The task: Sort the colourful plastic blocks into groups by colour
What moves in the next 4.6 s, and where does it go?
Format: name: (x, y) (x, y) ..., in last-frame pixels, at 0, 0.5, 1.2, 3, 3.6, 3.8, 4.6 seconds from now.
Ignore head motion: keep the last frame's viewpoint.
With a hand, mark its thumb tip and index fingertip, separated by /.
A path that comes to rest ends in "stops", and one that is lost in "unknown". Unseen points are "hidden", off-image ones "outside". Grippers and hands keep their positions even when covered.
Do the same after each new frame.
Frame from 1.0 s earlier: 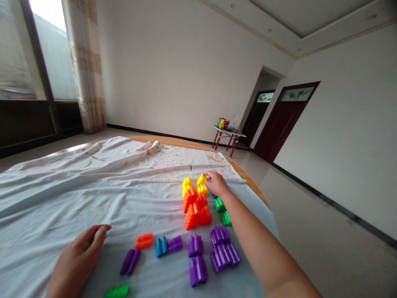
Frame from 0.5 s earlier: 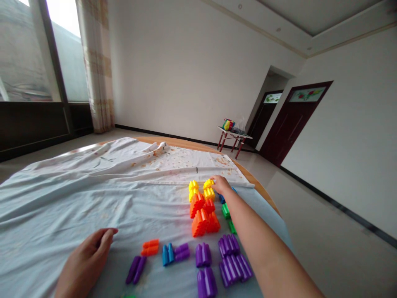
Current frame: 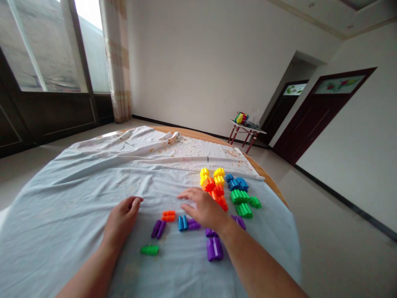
purple double block: (158, 228) (158, 228) (157, 227) (240, 219) hidden hidden hidden
purple double block: (194, 223) (194, 223) (194, 223) (194, 223) (194, 223) (193, 222) (187, 240)
right hand: (183, 206)/(177, 198) (157, 245)/(153, 239) (150, 240)/(157, 222) (245, 225)/(236, 210) (208, 229)/(198, 217) (198, 224)/(190, 220) (189, 244)/(184, 242)

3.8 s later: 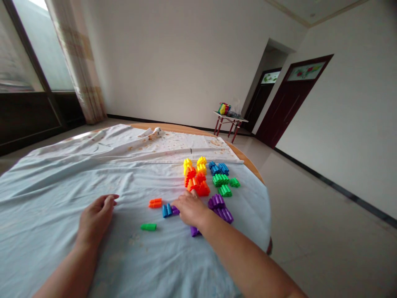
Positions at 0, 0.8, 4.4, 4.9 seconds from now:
purple double block: (176, 209) (170, 226) hidden hidden
blue double block: (167, 210) (167, 210) (217, 161) (221, 165)
right hand: (180, 210)/(172, 209) (172, 229)/(167, 228) (221, 163)/(215, 159) (220, 163)/(220, 163)

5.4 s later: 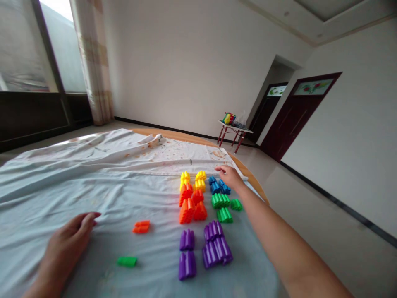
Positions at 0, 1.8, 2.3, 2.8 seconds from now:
orange double block: (141, 227) (164, 224) (199, 188) (198, 193)
right hand: (221, 175)/(213, 171) (166, 233)/(155, 213) (205, 193)/(197, 182) (205, 192)/(195, 182)

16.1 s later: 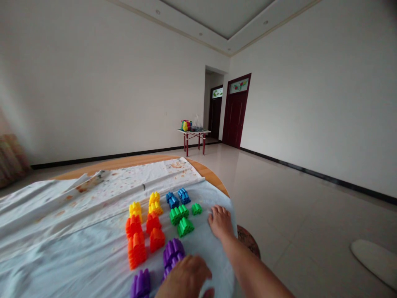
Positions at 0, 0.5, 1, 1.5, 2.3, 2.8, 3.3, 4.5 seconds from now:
bunch of green blocks: (182, 219) (175, 218) (158, 234) (40, 257) (42, 269) stops
bunch of orange blocks: (143, 238) (143, 238) (106, 246) outside outside stops
bunch of purple blocks: (167, 261) (167, 261) (167, 276) (171, 278) (88, 284) outside stops
bunch of yellow blocks: (146, 208) (146, 208) (146, 208) (146, 208) (146, 208) (146, 208) (146, 208) (62, 233)
bunch of blue blocks: (178, 198) (178, 198) (178, 198) (178, 198) (178, 198) (178, 198) (170, 201) (80, 239)
left hand: (207, 283)/(208, 268) (203, 217)/(203, 214) (152, 232)/(160, 223) (65, 258)/(76, 249) (120, 287)/(129, 279) (135, 225)/(138, 220) (192, 204)/(191, 195) (142, 208)/(141, 202)
right hand: (211, 215)/(211, 210) (211, 216)/(212, 211) (211, 217)/(213, 211) (212, 218)/(213, 211) (213, 217)/(214, 211) (212, 218)/(213, 211) (198, 196)/(199, 190) (196, 202)/(198, 195)

